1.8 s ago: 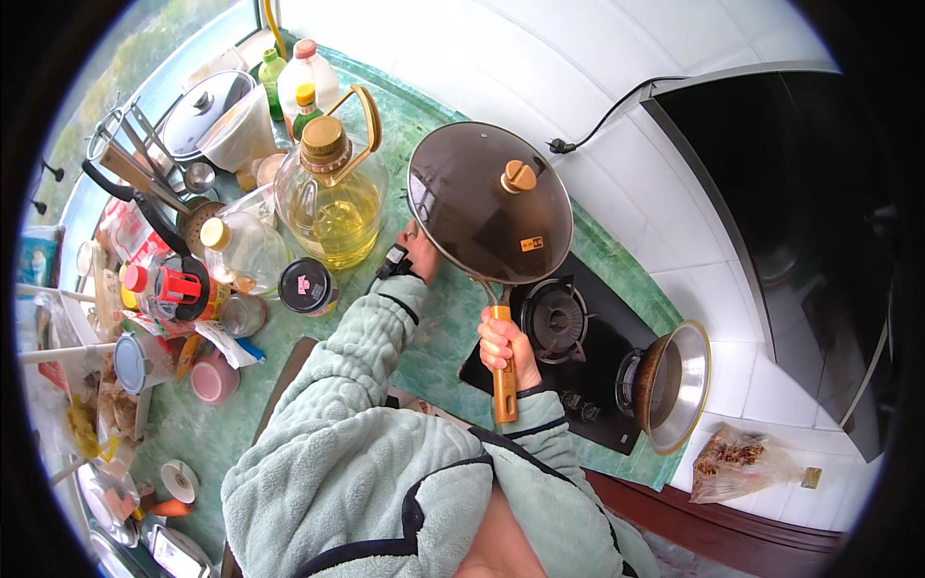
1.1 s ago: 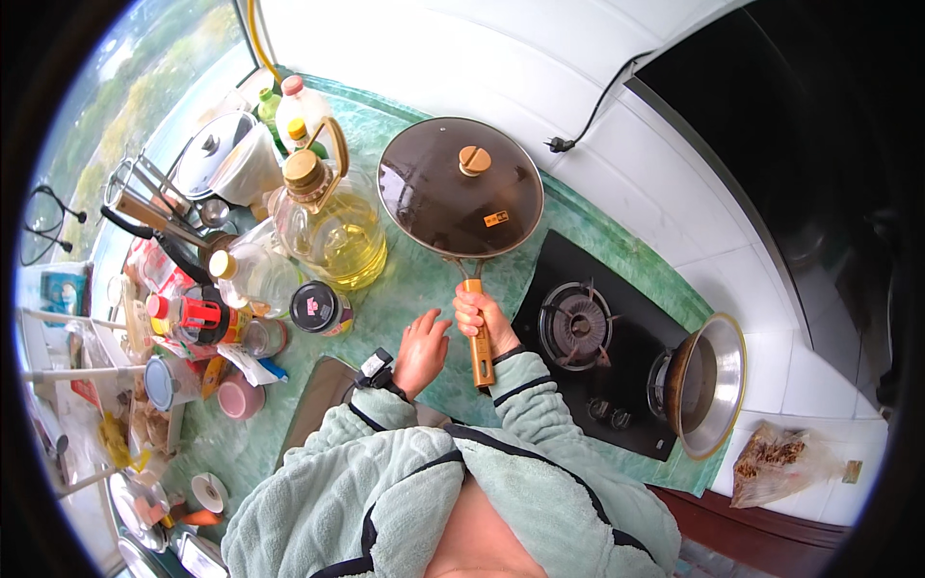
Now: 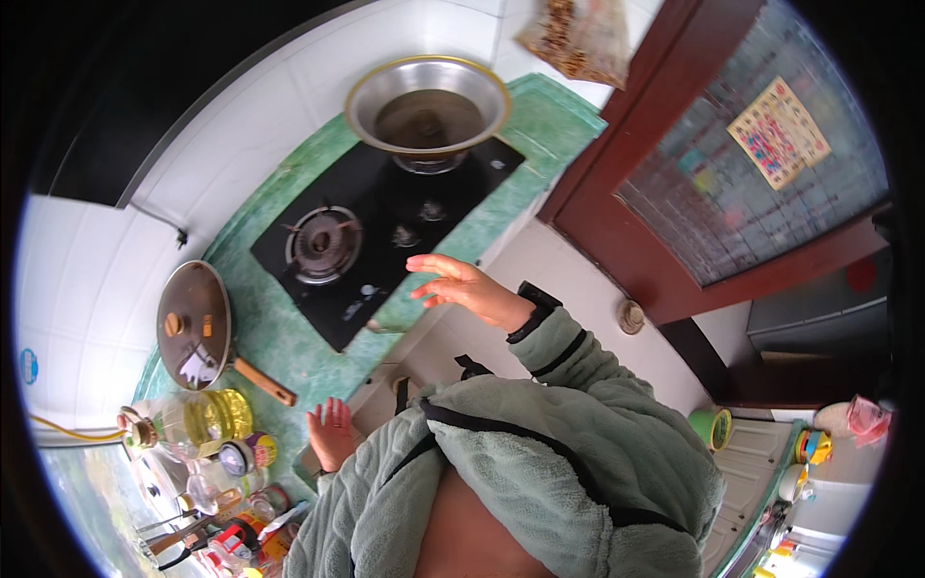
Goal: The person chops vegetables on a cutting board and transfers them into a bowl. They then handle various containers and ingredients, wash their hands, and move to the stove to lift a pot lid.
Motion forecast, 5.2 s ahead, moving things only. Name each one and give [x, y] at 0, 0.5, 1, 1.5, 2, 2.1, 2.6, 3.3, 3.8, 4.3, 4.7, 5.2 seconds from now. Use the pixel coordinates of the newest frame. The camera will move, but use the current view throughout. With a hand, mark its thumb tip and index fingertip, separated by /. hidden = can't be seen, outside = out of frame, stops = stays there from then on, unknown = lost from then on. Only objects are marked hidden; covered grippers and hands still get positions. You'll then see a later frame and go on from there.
left hand: [304, 414]/[319, 403] [475, 328]/[482, 330] [652, 300]/[637, 306] [693, 370]/[690, 376] [734, 404]/[731, 409] [739, 415]/[736, 419] [745, 440]/[741, 443] [744, 475]/[742, 472] [724, 545]/[719, 540] outside outside outside
right hand: [432, 285]/[413, 263] [643, 318]/[638, 313] [677, 417]/[678, 401] [650, 431]/[646, 424] [736, 474]/[727, 465] [729, 473]/[722, 469] [723, 470]/[724, 464] [733, 487]/[727, 482] [719, 544]/[712, 548] outside outside outside

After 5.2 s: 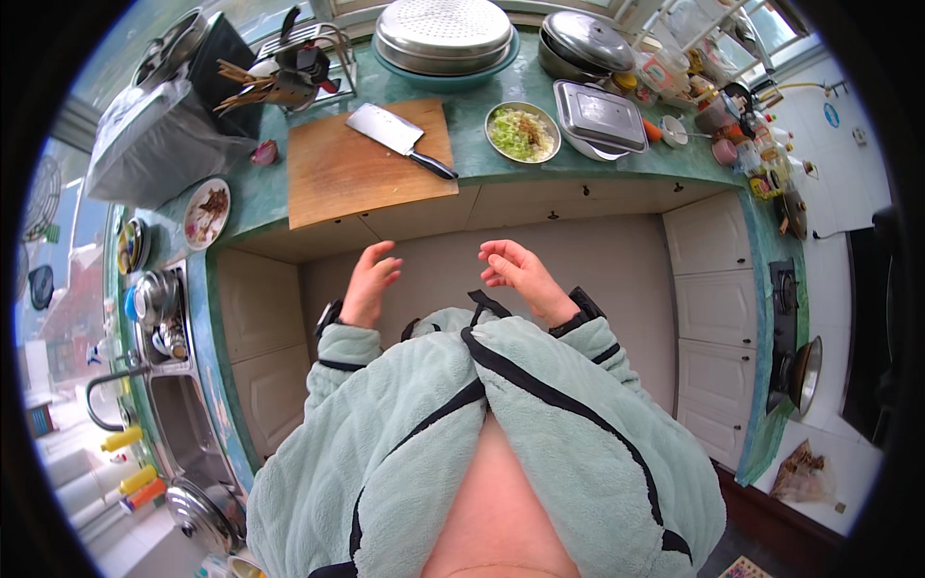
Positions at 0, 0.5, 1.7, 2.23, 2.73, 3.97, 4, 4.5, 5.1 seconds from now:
pair of wooden chopsticks: hidden hidden [239, 75] [239, 75] [246, 80] [176, 50] [170, 46] [417, 66] [512, 137]
left hand: [391, 260]/[393, 244] [417, 222]/[424, 217] [210, 139]/[213, 133] [226, 87]/[225, 76] [233, 80]/[239, 74] [150, 78]/[153, 75] [139, 83]/[142, 79] [326, 94]/[334, 89] [434, 137]/[450, 143]
right hand: [494, 258]/[484, 251] [563, 192]/[555, 187] [534, 159]/[524, 160] [492, 154]/[484, 155] [491, 159]/[484, 158] [478, 144]/[469, 144] [477, 141]/[468, 141] [464, 87]/[452, 72] [547, 137]/[541, 136]

